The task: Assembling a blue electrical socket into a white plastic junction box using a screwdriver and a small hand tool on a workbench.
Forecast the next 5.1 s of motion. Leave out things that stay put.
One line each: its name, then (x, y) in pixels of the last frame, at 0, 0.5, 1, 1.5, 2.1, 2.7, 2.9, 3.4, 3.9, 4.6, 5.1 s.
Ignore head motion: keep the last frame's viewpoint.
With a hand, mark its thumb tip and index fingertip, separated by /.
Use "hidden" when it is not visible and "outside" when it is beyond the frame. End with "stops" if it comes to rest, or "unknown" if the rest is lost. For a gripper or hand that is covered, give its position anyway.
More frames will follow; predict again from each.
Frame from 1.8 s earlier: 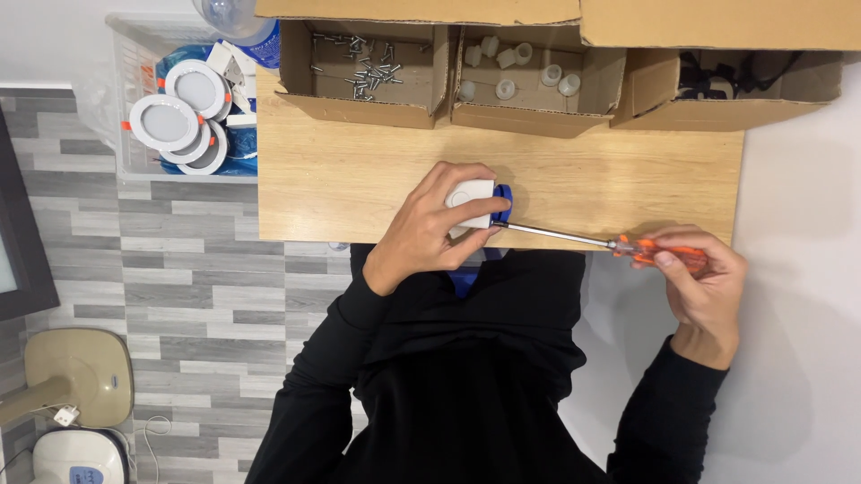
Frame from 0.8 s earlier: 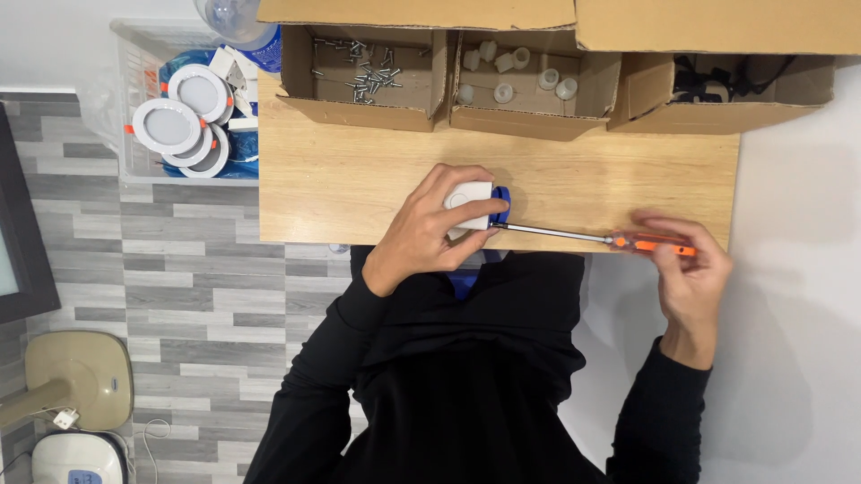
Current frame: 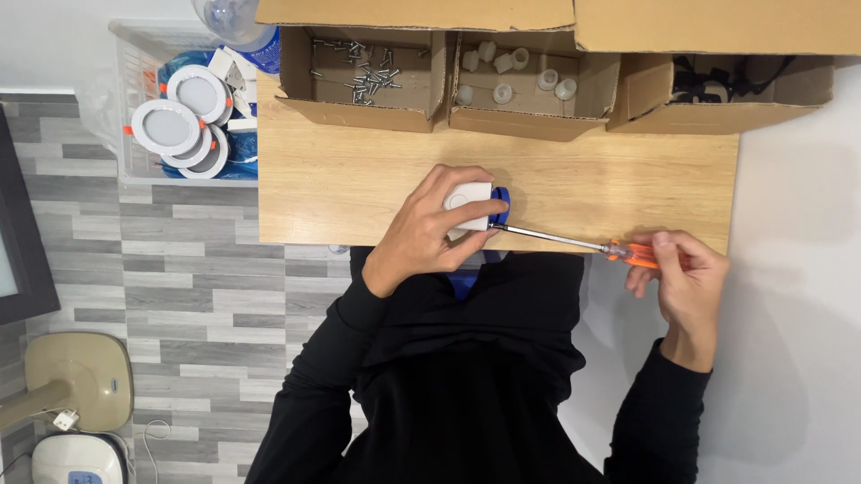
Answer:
orange-handled screwdriver: (595, 246) (599, 241) (598, 245) (600, 241) (602, 242) (605, 249) (613, 251) (621, 248) (627, 249) (627, 228) (628, 236)
small metal screw: hidden hidden hidden hidden (489, 229) (492, 226) (496, 225) (499, 217) (388, 82) hidden hidden
left hand: (494, 226)/(504, 208) (494, 227)/(504, 209) (493, 225)/(503, 207) (496, 227)/(501, 208) (487, 227)/(502, 208) (490, 224)/(501, 207) (498, 224)/(501, 206) (500, 222)/(493, 214) (382, 84)/(375, 83) (498, 233)/(489, 171) (502, 236)/(489, 186)
right hand: (657, 233)/(637, 246) (654, 258)/(665, 247) (661, 245)/(657, 243) (656, 261)/(669, 241) (651, 262)/(674, 249) (672, 270)/(667, 254) (682, 275)/(681, 257) (694, 279)/(690, 261) (703, 281)/(699, 262) (691, 282)/(697, 254) (716, 262)/(702, 249)

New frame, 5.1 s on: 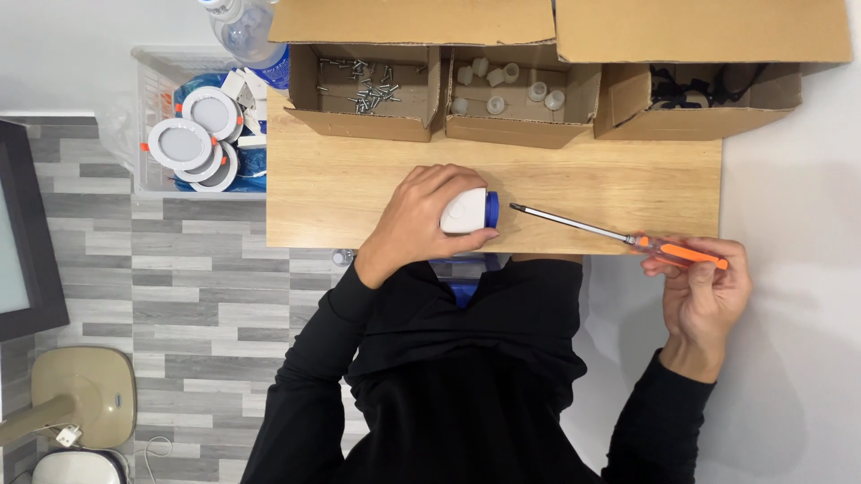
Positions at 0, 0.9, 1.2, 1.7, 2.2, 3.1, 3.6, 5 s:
orange-handled screwdriver: (620, 237) (605, 246) (599, 248) (594, 248) (590, 247) (587, 252) (591, 246) (587, 244)
left hand: (497, 235)/(484, 188) (491, 229)/(486, 207) (488, 227)/(487, 207) (488, 226)/(490, 205) (489, 228)/(497, 206) stops
right hand: (706, 259)/(692, 248) (693, 262)/(678, 252) (682, 260)/(669, 252) (676, 256)/(665, 249) (659, 239)/(649, 259) (648, 242)/(631, 250) (634, 269)/(651, 257) (628, 263)/(644, 246)

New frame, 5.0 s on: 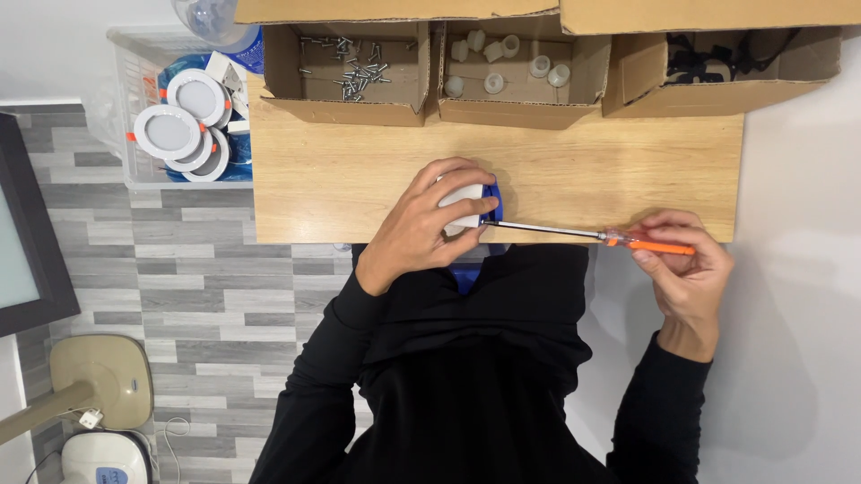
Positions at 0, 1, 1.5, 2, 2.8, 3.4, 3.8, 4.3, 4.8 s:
orange-handled screwdriver: (592, 234) (589, 241) (594, 241) (592, 243) (596, 241) (600, 240) (611, 243) (622, 219) (616, 171)
small metal screw: hidden hidden (484, 225) (483, 225) (482, 225) (484, 225) (490, 225) (465, 186) (382, 76)
left hand: (489, 224)/(496, 206) (487, 224)/(493, 206) (485, 224)/(494, 206) (481, 222)/(492, 206) (478, 221)/(491, 209) (484, 223)/(491, 209) (500, 228)/(489, 206) (472, 193)/(464, 181) (385, 71)/(365, 86)
right hand: (635, 254)/(653, 236) (661, 237)/(638, 232) (642, 267)/(662, 249) (643, 250)/(646, 242) (651, 256)/(664, 244) (651, 262)/(672, 262) (664, 266)/(686, 269) (672, 246)/(695, 251) (657, 194)/(670, 194)

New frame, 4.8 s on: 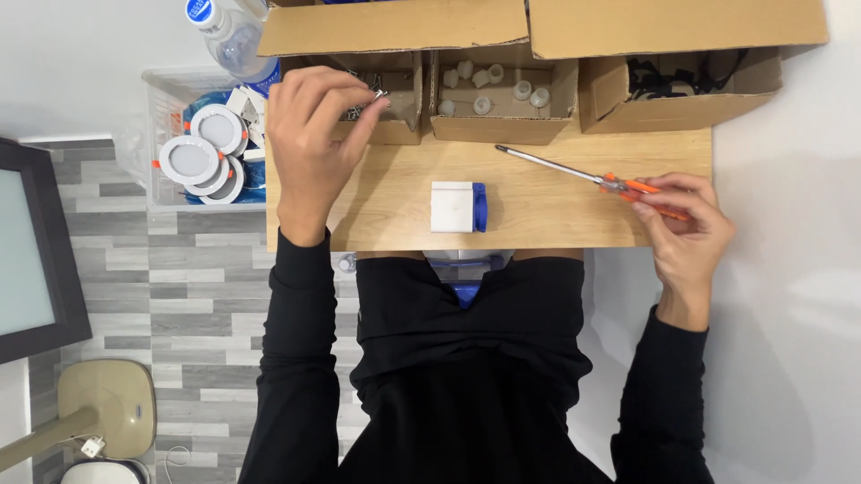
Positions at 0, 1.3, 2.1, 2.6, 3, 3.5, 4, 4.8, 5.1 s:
orange-handled screwdriver: (596, 179) (578, 174) (575, 174) (568, 165) (568, 165) (568, 165) (568, 165) (569, 211) (492, 253)
blue socket with flip lid: (479, 207) (469, 208) (455, 198) (468, 227) (473, 238) (384, 230) (379, 237) (373, 201) (414, 178)
thin black rubber gasket: hidden hidden hidden hidden (487, 232) (562, 185) hidden hidden hidden
left hand: (383, 90)/(366, 102) (486, 237)/(481, 186) (473, 224)/(469, 181) (478, 265)/(473, 218) (478, 272)/(475, 226) (398, 256)/(364, 221) (348, 241)/(375, 208) (323, 176)/(381, 175) (383, 144)/(425, 150)
right hand: (635, 199)/(646, 197) (608, 194)/(617, 187) (603, 194)/(610, 188) (524, 219)/(522, 210) (496, 216)/(492, 215) (610, 181)/(598, 185) (630, 139)/(627, 138) (572, 206)/(563, 199) (490, 255)/(473, 233)

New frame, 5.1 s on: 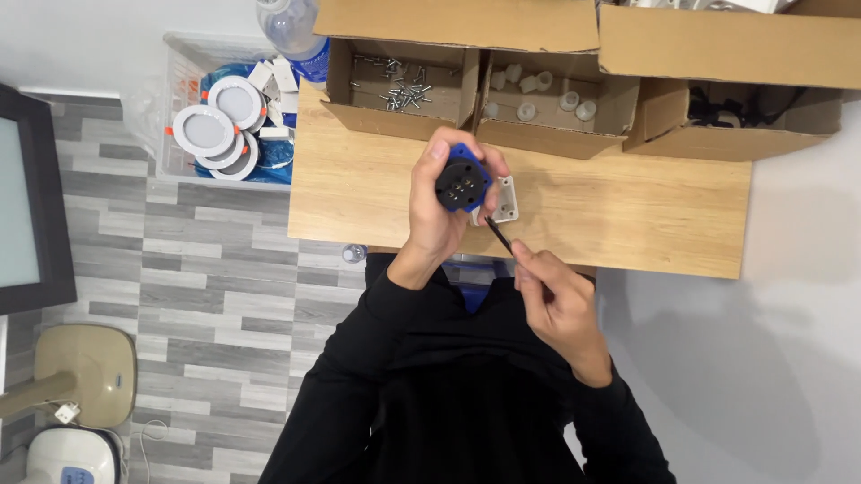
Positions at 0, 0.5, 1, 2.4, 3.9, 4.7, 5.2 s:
orange-handled screwdriver: (527, 266) (532, 248) (533, 241) (522, 255) (512, 268) (626, 201) (618, 195)
blue socket with flip lid: (461, 181) (475, 186) (483, 185) (481, 192) (474, 190) (405, 277) (393, 258)
left hand: (435, 143)/(475, 154) (460, 150)/(495, 161) (461, 147)/(500, 162) (464, 156)/(501, 174) (456, 160)/(492, 173) (417, 295)/(415, 271) (409, 268)/(394, 237)
right hand: (522, 267)/(509, 243) (528, 250)/(514, 225) (541, 245)/(520, 221) (515, 252)/(504, 230) (509, 264)/(491, 243) (598, 182)/(597, 177) (587, 180)/(587, 177)

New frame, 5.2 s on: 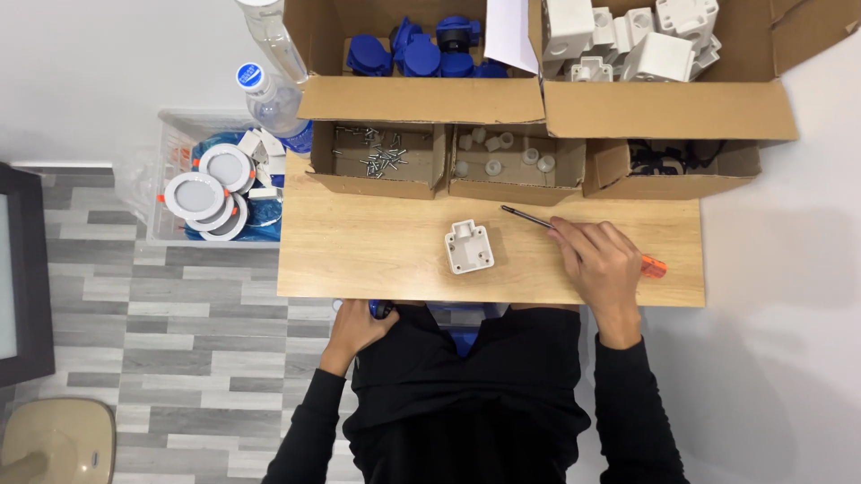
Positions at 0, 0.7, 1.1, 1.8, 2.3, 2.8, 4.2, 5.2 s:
blue socket with flip lid: (381, 309) (390, 305) (388, 305) (445, 349) (442, 333) (402, 259) (500, 26) outside
left hand: (397, 318)/(380, 288) (405, 309)/(389, 282) (403, 316)/(388, 288) (444, 356)/(460, 339) (449, 366)/(445, 299) (384, 346)/(363, 170) outside/(515, 32) outside
right hand: (552, 227)/(552, 225) (551, 230)/(552, 224) (551, 229)/(554, 223) (550, 232)/(556, 226) (541, 272)/(541, 259) (748, 314)/(772, 225) outside (484, 31)/outside

